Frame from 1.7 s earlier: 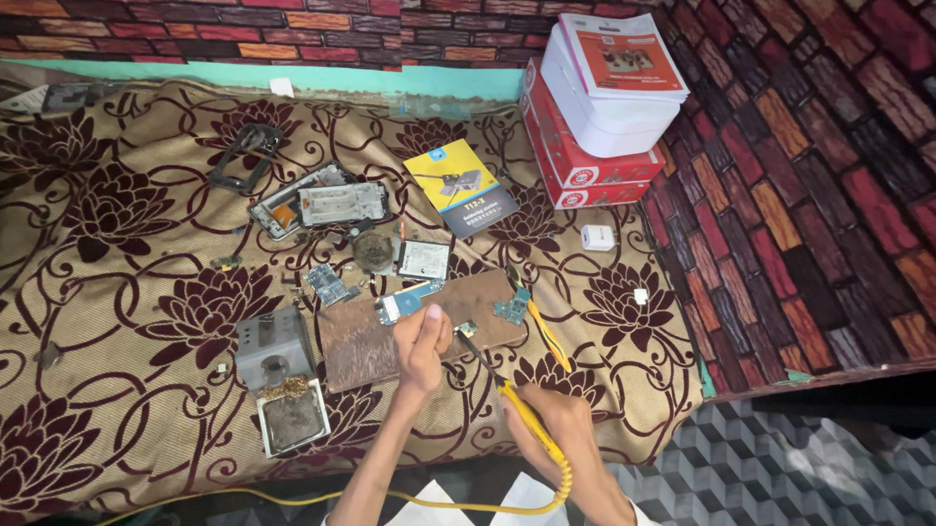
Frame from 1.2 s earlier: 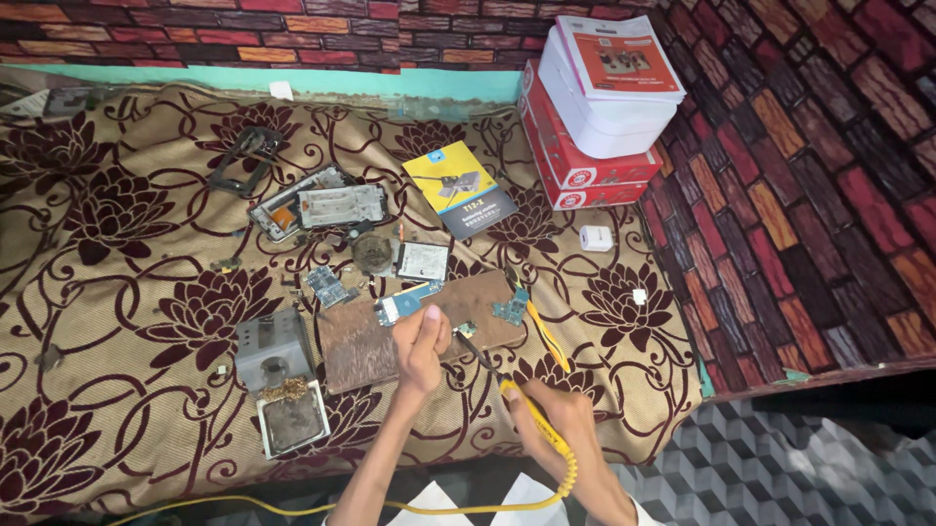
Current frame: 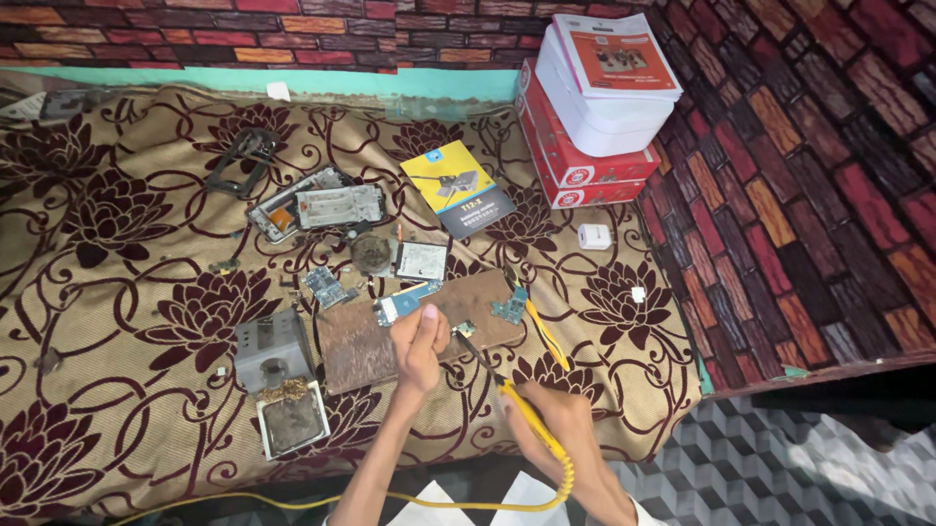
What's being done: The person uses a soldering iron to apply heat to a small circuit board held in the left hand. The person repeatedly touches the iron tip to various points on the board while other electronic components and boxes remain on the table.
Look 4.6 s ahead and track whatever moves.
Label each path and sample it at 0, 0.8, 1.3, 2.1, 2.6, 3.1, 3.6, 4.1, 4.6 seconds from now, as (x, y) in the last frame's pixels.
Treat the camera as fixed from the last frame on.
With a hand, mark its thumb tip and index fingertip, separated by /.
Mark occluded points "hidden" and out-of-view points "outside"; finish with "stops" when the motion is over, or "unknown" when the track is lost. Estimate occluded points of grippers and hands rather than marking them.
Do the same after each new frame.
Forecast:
yellow soldering iron: (519, 402) (528, 395) (528, 394) (534, 390) (534, 391) (537, 387) (533, 388) stops
right hand: (510, 403)/(518, 406) (518, 393)/(528, 400) (520, 395)/(526, 400) (526, 389)/(530, 391) (526, 390)/(530, 395) (528, 385)/(533, 390) (523, 391)/(527, 390) (521, 390)/(529, 387) (513, 389)/(521, 380)

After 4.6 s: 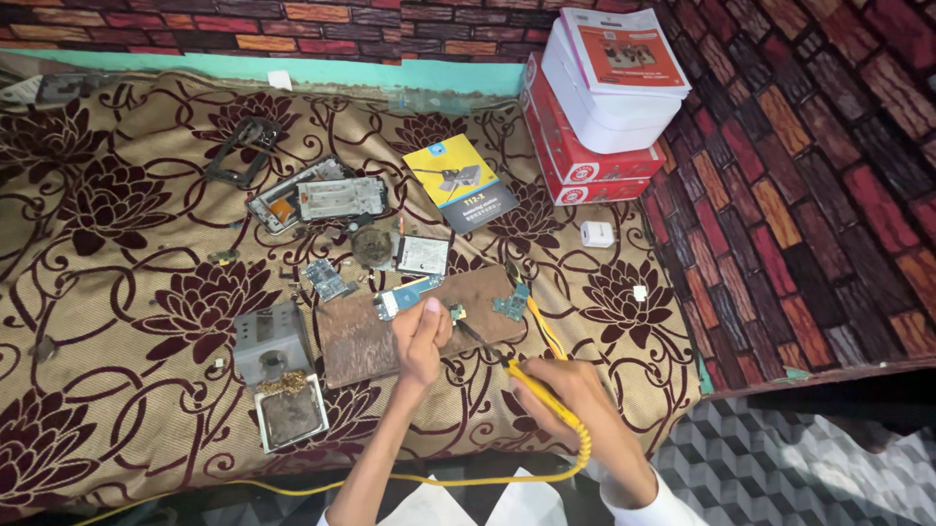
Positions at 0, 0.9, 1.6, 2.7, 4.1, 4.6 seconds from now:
yellow soldering iron: (526, 381) (528, 314) (390, 347) (292, 383) stops
left hand: (428, 303)/(439, 336) (433, 303)/(442, 334) (453, 334)/(464, 332) (396, 308)/(410, 336) (448, 337)/(454, 296) (459, 334)/(459, 286)
right hand: (513, 386)/(521, 377) (515, 320)/(527, 318) (382, 362)/(396, 354) (440, 330)/(437, 306) (572, 350)/(565, 339) (562, 360)/(558, 352)

